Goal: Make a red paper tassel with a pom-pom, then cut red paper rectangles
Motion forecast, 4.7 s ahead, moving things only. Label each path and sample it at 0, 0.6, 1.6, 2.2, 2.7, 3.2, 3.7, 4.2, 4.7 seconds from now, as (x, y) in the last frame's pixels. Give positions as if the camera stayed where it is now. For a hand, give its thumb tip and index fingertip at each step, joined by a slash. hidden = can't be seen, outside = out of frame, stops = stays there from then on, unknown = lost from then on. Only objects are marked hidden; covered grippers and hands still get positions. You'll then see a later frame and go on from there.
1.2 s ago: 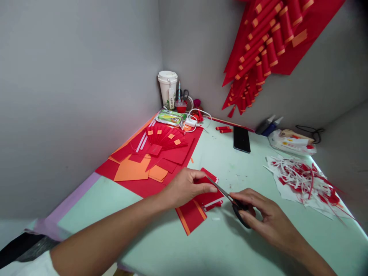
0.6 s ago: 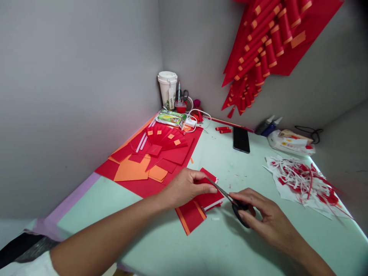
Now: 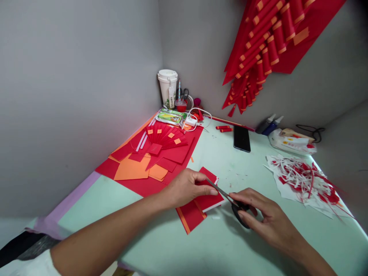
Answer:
black-handled scissors: (234, 202) (234, 203) (239, 185) (241, 183) (241, 183) (241, 183) (241, 183) (241, 183) (238, 188)
red paper rectangle with white strip: (208, 197) (208, 197) (204, 189) (206, 201) (223, 173) (214, 196) (192, 222) stops
red paper rectangle with white strip: hidden hidden hidden hidden hidden (194, 187) (195, 188) (211, 188) (213, 179)
left hand: (219, 192)/(216, 194) (219, 191)/(215, 195) (210, 171)/(215, 173) (215, 182)/(222, 185) (215, 181)/(209, 182) (201, 162)/(203, 160) (195, 192)/(189, 179) (213, 188)/(207, 181) (209, 175)/(208, 176)
right hand: (241, 211)/(228, 198) (240, 210)/(227, 197) (244, 194)/(239, 180) (218, 199)/(214, 198) (226, 180)/(223, 181) (224, 196)/(223, 190) (216, 195)/(214, 187) (218, 188)/(218, 193) (239, 180)/(239, 178)

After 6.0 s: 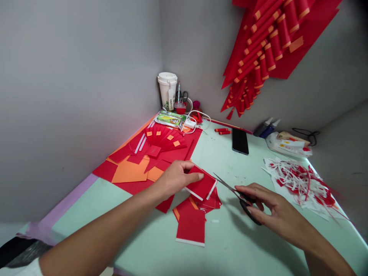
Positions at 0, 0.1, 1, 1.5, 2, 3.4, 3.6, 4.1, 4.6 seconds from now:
black-handled scissors: (240, 197) (239, 198) (238, 199) (238, 199) (239, 199) (237, 200) (237, 199) (237, 199) (243, 185)
right hand: (248, 209)/(232, 187) (247, 209)/(231, 189) (245, 209)/(229, 192) (245, 209)/(229, 192) (244, 208)/(229, 192) (243, 208)/(227, 192) (242, 208)/(228, 192) (242, 206)/(227, 192) (245, 194)/(236, 182)

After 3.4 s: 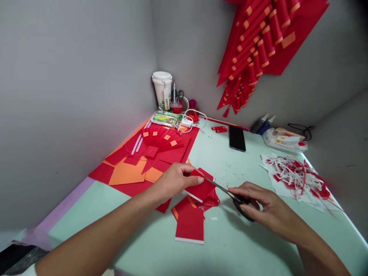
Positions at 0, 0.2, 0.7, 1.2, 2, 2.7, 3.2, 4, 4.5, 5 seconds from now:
black-handled scissors: (234, 197) (234, 196) (233, 196) (240, 183) (238, 181) (238, 181) (238, 181) (241, 182) (244, 178) (232, 191)
red paper rectangle with white strip: (200, 187) (200, 187) (200, 186) (201, 188) (202, 191) (202, 192) (201, 191) (198, 181) (195, 175) (201, 185)
left hand: (206, 180)/(205, 183) (206, 180)/(205, 183) (205, 179)/(205, 182) (207, 180)/(204, 182) (207, 182)/(206, 188) (205, 183)/(207, 188) (207, 181)/(206, 187) (204, 171)/(201, 176) (201, 163)/(198, 168) (205, 174)/(205, 179)
right hand: (241, 205)/(225, 189) (240, 205)/(225, 190) (239, 203)/(224, 190) (242, 191)/(233, 180) (236, 132)/(240, 130) (233, 132)/(237, 131) (236, 132)/(240, 130) (249, 196)/(238, 186) (244, 189)/(234, 176) (235, 201)/(223, 185)

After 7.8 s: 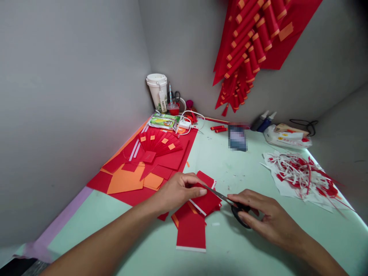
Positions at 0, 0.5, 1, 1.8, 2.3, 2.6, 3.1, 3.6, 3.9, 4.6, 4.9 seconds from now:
black-handled scissors: (233, 205) (233, 205) (233, 205) (234, 205) (233, 204) (242, 186) (241, 186) (241, 187) (237, 191) (242, 191) (247, 189)
red paper rectangle with white strip: (205, 200) (205, 200) (205, 200) (205, 200) (205, 203) (199, 192) (192, 224) stops
red paper rectangle with white strip: hidden hidden hidden hidden (205, 183) (205, 183) (205, 183) (205, 186) (205, 186) (210, 193) (216, 199)
left hand: (209, 191)/(208, 196) (208, 192)/(210, 195) (209, 192)/(209, 195) (208, 192)/(209, 196) (210, 194)/(208, 199) (204, 180)/(203, 177) (205, 192)/(202, 192) (207, 201)/(201, 178) (212, 199)/(200, 175) (206, 191)/(204, 192) (203, 193)/(208, 200)
right hand: (241, 212)/(225, 198) (240, 214)/(224, 200) (240, 213)/(225, 199) (241, 213)/(225, 198) (239, 211)/(225, 198) (248, 196)/(239, 183) (249, 195)/(242, 185) (249, 195)/(240, 184) (244, 200)/(234, 188) (250, 200)/(237, 187) (253, 199)/(242, 184)

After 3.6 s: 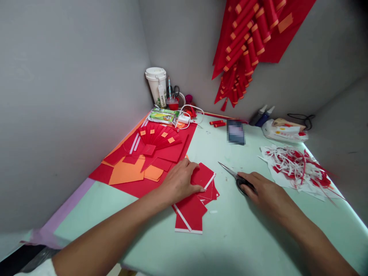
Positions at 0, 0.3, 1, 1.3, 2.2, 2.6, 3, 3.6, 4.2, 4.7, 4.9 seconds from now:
black-handled scissors: (237, 178) (233, 182) (239, 180) (243, 178) (236, 185) stops
red paper rectangle with white strip: (203, 176) (203, 176) (207, 180) (213, 185) (202, 171) (203, 173) stops
left hand: (205, 190)/(199, 169) (209, 189)/(198, 167) (203, 179)/(202, 181) (201, 181)/(205, 187) (202, 170)/(202, 167) (203, 173)/(203, 170) (203, 174)/(203, 172) stops
right hand: (245, 185)/(237, 175) (240, 189)/(231, 179) (245, 188)/(234, 177) (248, 188)/(238, 174) (244, 196)/(231, 180) stops

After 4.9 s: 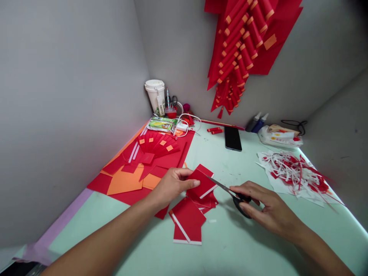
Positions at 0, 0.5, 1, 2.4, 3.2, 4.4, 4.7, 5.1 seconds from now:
black-handled scissors: (233, 194) (234, 195) (233, 195) (236, 186) (224, 178) (231, 181) (236, 190) (239, 194)
red paper rectangle with white strip: (202, 183) (202, 183) (202, 184) (200, 178) (212, 192) (198, 182) (194, 178) (195, 181)
left hand: (202, 182)/(201, 183) (202, 182)/(201, 183) (202, 183)/(200, 184) (200, 177)/(200, 173) (213, 192)/(215, 184) (203, 176)/(202, 172) (199, 175)/(198, 170) (199, 177)/(198, 175)
right hand: (242, 203)/(228, 189) (242, 203)/(228, 190) (242, 203)/(228, 191) (240, 194)/(231, 182) (219, 204)/(226, 172) (251, 185)/(231, 179) (244, 201)/(230, 184) (246, 203)/(231, 190)

